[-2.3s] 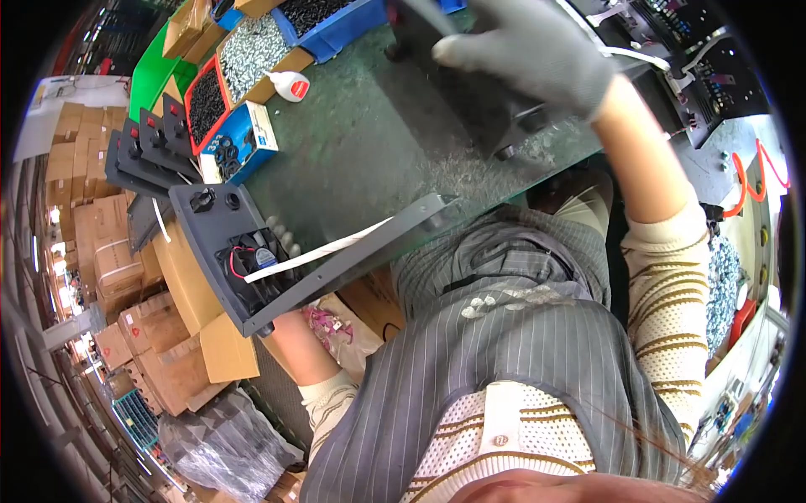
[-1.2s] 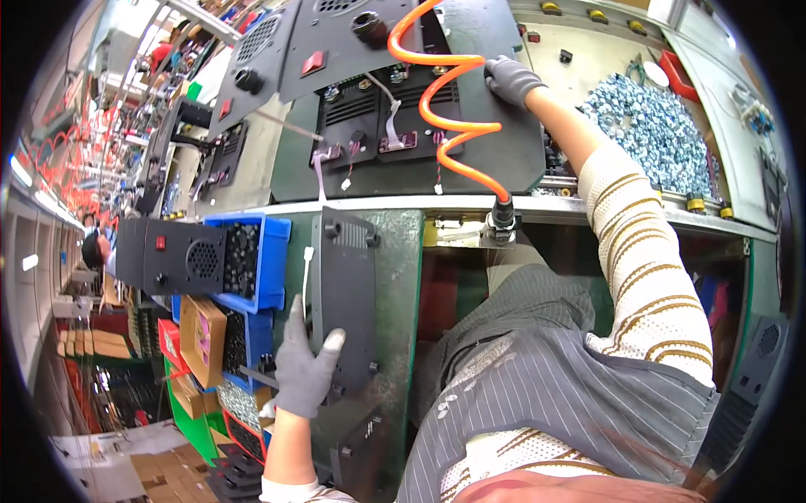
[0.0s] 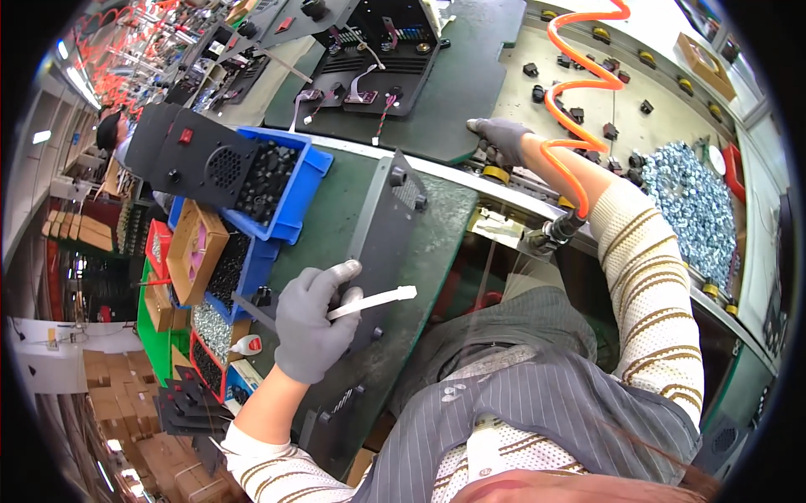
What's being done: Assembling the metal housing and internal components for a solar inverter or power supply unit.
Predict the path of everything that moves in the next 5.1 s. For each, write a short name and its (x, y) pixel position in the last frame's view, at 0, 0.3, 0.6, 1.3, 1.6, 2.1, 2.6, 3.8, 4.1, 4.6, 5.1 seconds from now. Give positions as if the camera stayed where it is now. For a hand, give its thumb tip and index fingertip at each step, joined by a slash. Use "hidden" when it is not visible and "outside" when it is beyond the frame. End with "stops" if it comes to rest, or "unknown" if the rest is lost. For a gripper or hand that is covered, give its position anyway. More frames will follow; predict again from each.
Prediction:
L-shaped black metal housing with white cable: (375, 258) (382, 252) (358, 255) (364, 229) (394, 240) (382, 239) (368, 251) (371, 276) (379, 278) stops
dark green conveyor pallet: (422, 82) (364, 77) (312, 109) stops
white conveyor pallet: (762, 239) (762, 239) (762, 239) (775, 260) (772, 260) (758, 244) (711, 203) (512, 131) (489, 126) stops
pink-sleeved metal connector strip: hidden hidden hidden hidden hidden hidden hidden hidden hidden (190, 258) (159, 250)
left hand: (357, 294)/(356, 269) (354, 296)/(353, 272) (329, 294)/(323, 266) (315, 272)/(301, 253) (325, 334)/(326, 299) (322, 278)/(307, 256) (333, 280)/(319, 255) (346, 295)/(341, 265) (256, 292)/(253, 263) (189, 253)/(182, 255) (167, 245)/(164, 254)
right hand: (469, 122)/(482, 138) (418, 127)/(424, 133) (496, 117)/(506, 109) (741, 280)/(740, 283) (734, 268)/(733, 270) (687, 230)/(689, 228) (604, 191)/(611, 191) (554, 140)/(553, 140) (574, 124)/(565, 118) (594, 127)/(585, 127) (596, 127)/(587, 125)

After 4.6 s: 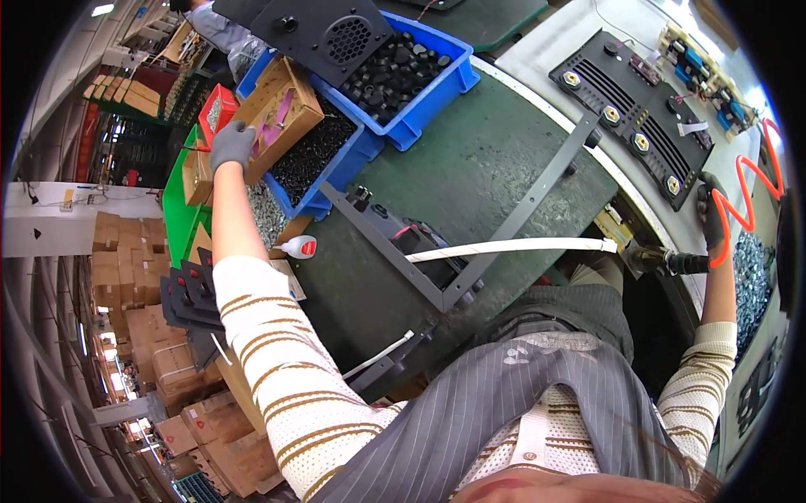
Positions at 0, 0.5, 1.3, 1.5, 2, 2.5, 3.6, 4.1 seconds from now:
pink-sleeved metal connector strip: (252, 132) (219, 115) (499, 36) (541, 48) (611, 92) (602, 91) (603, 87) hidden
pink-sleeved metal connector strip: hidden (223, 118) (486, 141) stops
left hand: (254, 126)/(243, 127) (230, 111)/(222, 122) (501, 52)/(507, 48) (540, 21)/(547, 30) (609, 84)/(608, 82) (601, 86)/(597, 83) (604, 65)/(595, 59) (603, 59)/(594, 37)
right hand: (708, 180)/(700, 174) (711, 181)/(703, 174) (715, 184)/(704, 176) (707, 186)/(705, 165) (657, 124)/(647, 110) (613, 109)/(600, 97) (605, 100)/(604, 94) (612, 98)/(619, 91)

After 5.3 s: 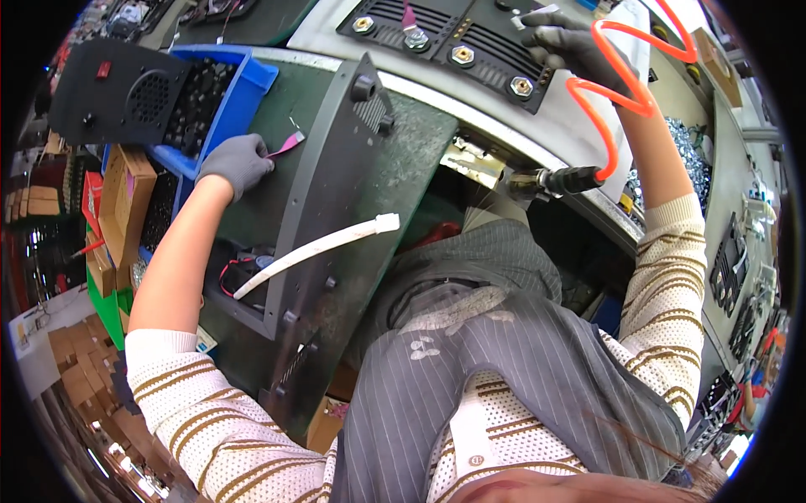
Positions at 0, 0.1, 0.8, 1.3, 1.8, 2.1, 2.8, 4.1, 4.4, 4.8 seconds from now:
black vented front panel with two terminals: (504, 53) (504, 53) (504, 53) (504, 53) (504, 53) (504, 53) (504, 44) (726, 87) (653, 125) (250, 332)
pink-sleeved metal connector strip: (288, 143) (277, 106) (513, 69) (508, 80) (507, 71) (509, 71) (515, 40) hidden hidden (255, 308)
left hand: (269, 160)/(259, 156) (268, 134)/(259, 133) (528, 37)/(513, 24) (513, 53)/(500, 42) (521, 43)/(501, 23) (526, 41)/(507, 28) (331, 60)/(311, 31) (245, 432)/(232, 417) (255, 433)/(240, 417) (282, 415)/(259, 401)
right hand: (546, 31)/(530, 21) (576, 51)/(556, 38) (571, 86)/(557, 66) (532, 84)/(521, 76) (529, 84)/(530, 71) (525, 75)/(527, 65) (531, 67)/(544, 67) (733, 116)/(723, 87) unknown

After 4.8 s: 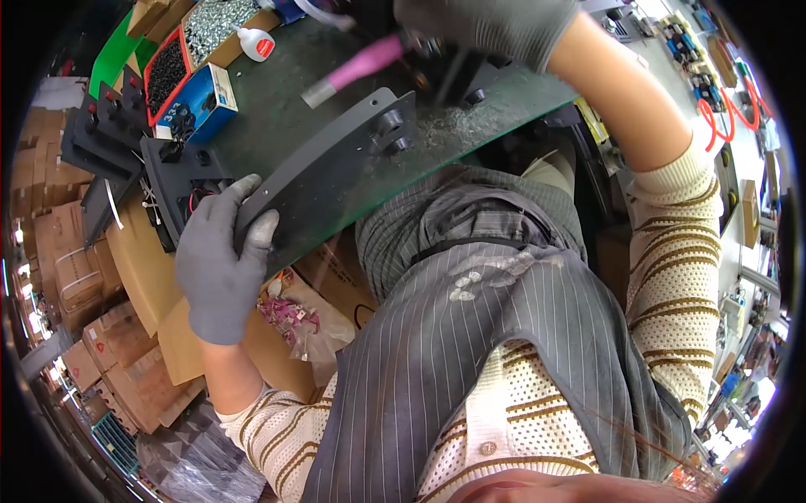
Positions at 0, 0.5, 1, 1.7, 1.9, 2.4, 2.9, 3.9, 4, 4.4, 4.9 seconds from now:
L-shaped black metal housing with white cable: (485, 75) (485, 75) (485, 75) (543, 44) (538, 44) (537, 46) (534, 54) (470, 65) stops
L-shaped black metal housing with white cable: (290, 195) (302, 190) (208, 206) stops
black vented front panel with two terminals: (617, 23) (617, 23) (617, 23) (617, 23) (617, 7) outside outside outside stops
black vented front panel with two terminals: (409, 38) (340, 18) (319, 6) stops
pink-sleeved metal connector strip: (363, 63) (353, 99) hidden hidden hidden hidden hidden (319, 108) stops
left hand: (278, 211)/(252, 180) (291, 195)/(263, 178) (295, 103)/(273, 35) (487, 60)/(506, 5) (496, 67)/(484, 35) (500, 66)/(488, 41) (497, 72)/(488, 47) (136, 116)/(136, 104) (148, 107)/(146, 96) (171, 91)/(165, 79) (161, 86)/(164, 81)
right hand: outside (386, 16)/outside unknown

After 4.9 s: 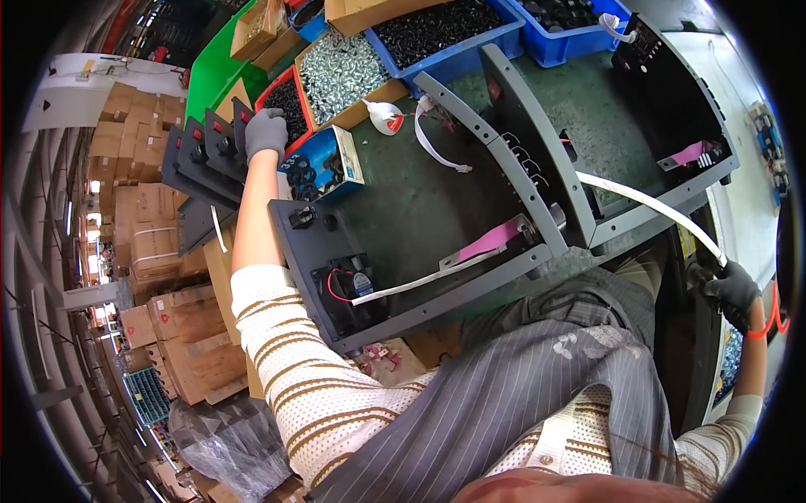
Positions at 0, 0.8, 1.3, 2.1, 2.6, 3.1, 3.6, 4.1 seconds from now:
L-shaped black metal housing with white cable: (604, 224) (604, 224) (604, 224) (604, 224) (604, 224) (604, 224) (600, 174) (613, 184)
pneumatic screwdriver with orange coiled hose: (715, 287) (712, 290) (729, 309) (695, 316) (695, 318) (730, 286) (740, 267) (746, 267)
small black screws: hidden (250, 118) (405, 127) (656, 214) (669, 224) hidden hidden hidden
left hand: (279, 119)/(281, 112) (230, 113)/(241, 91) (535, 336)/(538, 328) (651, 193)/(658, 207) (678, 210)/(670, 220) (696, 317)/(668, 326) (693, 181)/(672, 139) (677, 173)/(671, 142)
right hand: (713, 291)/(711, 264) (708, 287)/(695, 279) (717, 347)/(714, 311) (680, 357)/(672, 299) (678, 356)/(675, 301) (714, 326)/(701, 273) (721, 303)/(713, 245) (727, 298)/(717, 248)

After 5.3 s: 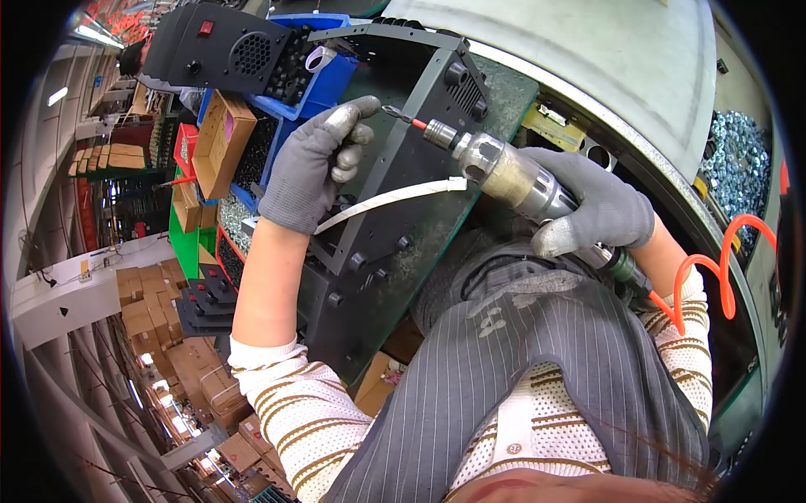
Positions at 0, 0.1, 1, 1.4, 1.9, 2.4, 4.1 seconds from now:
pneumatic screwdriver with orange coiled hose: (519, 182) (515, 182) (545, 183) (581, 149) (572, 142) (570, 140) (511, 181)
small black screws: (382, 108) (376, 110) (388, 88) hidden hidden hidden (374, 109)
left hand: (347, 111)/(372, 104) (340, 104)/(372, 103) (379, 92)/(383, 82) (450, 118)/(428, 120) (449, 119)/(436, 124) (438, 130)/(429, 125) (340, 109)/(367, 93)
right hand: (542, 253)/(504, 174) (534, 256)/(496, 173) (577, 265)/(522, 179) (597, 201)/(571, 150) (586, 185)/(560, 143) (583, 184)/(563, 138) (537, 258)/(498, 172)

